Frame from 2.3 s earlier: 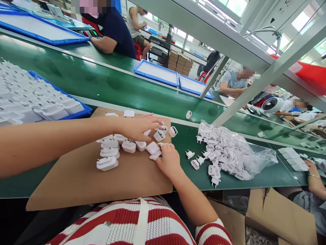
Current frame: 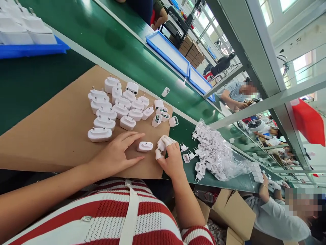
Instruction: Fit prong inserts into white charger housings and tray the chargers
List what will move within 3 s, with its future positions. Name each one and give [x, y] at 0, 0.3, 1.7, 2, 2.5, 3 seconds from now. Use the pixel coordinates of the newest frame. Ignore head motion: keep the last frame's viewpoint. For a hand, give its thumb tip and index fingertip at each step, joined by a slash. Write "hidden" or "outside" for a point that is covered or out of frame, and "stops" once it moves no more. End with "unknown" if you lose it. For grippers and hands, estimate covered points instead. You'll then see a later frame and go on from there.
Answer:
white charger with prongs: [145, 146] [145, 146] [145, 146] [145, 146] [146, 146] [131, 134]
white charger with prongs: [166, 142] [168, 141] [158, 178] [119, 160] hidden outside
left hand: [144, 153]/[145, 135] [143, 159]/[151, 148] [152, 180]/[169, 170] [110, 166]/[124, 150] unknown
right hand: [159, 149]/[159, 140] [172, 139]/[168, 140] [167, 177]/[163, 173] [150, 169]/[158, 149] [145, 152]/[142, 146] [128, 142]/[130, 134]

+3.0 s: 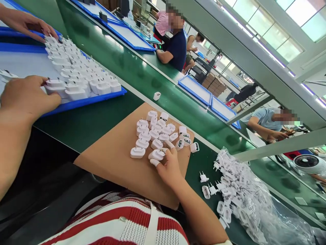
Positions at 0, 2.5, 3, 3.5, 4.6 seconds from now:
left hand: [65, 95]/[45, 79] [93, 38]/[100, 39] unknown
right hand: [155, 162]/[157, 156] [92, 69]/[88, 56] [190, 178]/[190, 168] [192, 155]/[194, 144] [156, 144]/[165, 130]

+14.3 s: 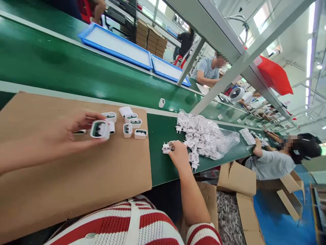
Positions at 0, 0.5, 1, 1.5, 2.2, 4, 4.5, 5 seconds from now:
white charger housing: [100, 129] [106, 147] [104, 149] [102, 154] [95, 154] [41, 91] outside outside
white prong insert: [167, 148] [137, 153] [129, 147] [121, 148] [112, 153] hidden hidden hidden
white charger housing: hidden hidden hidden hidden hidden [58, 77] [54, 76] [106, 129]
white prong insert: [175, 154] [175, 154] [175, 154] [175, 154] [175, 154] [175, 154] [173, 154] [154, 152]
left hand: [102, 146]/[106, 126] [113, 156]/[117, 137] [106, 159]/[114, 142] [109, 159]/[110, 154] [107, 158]/[112, 157] [63, 105]/[58, 100] [61, 72]/[13, 52] [114, 142]/[113, 135]
right hand: [170, 150]/[169, 145] [131, 158]/[134, 142] [119, 150]/[134, 142] [117, 152]/[124, 143] [115, 153]/[109, 150] [168, 153]/[170, 149] [168, 152]/[172, 150] [149, 156]/[153, 147]

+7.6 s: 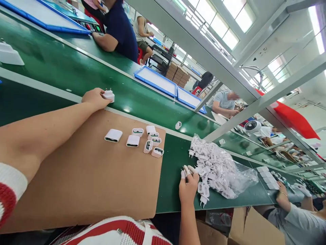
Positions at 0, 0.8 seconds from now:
right hand: [184, 172]/[182, 168] [186, 168]/[192, 165]

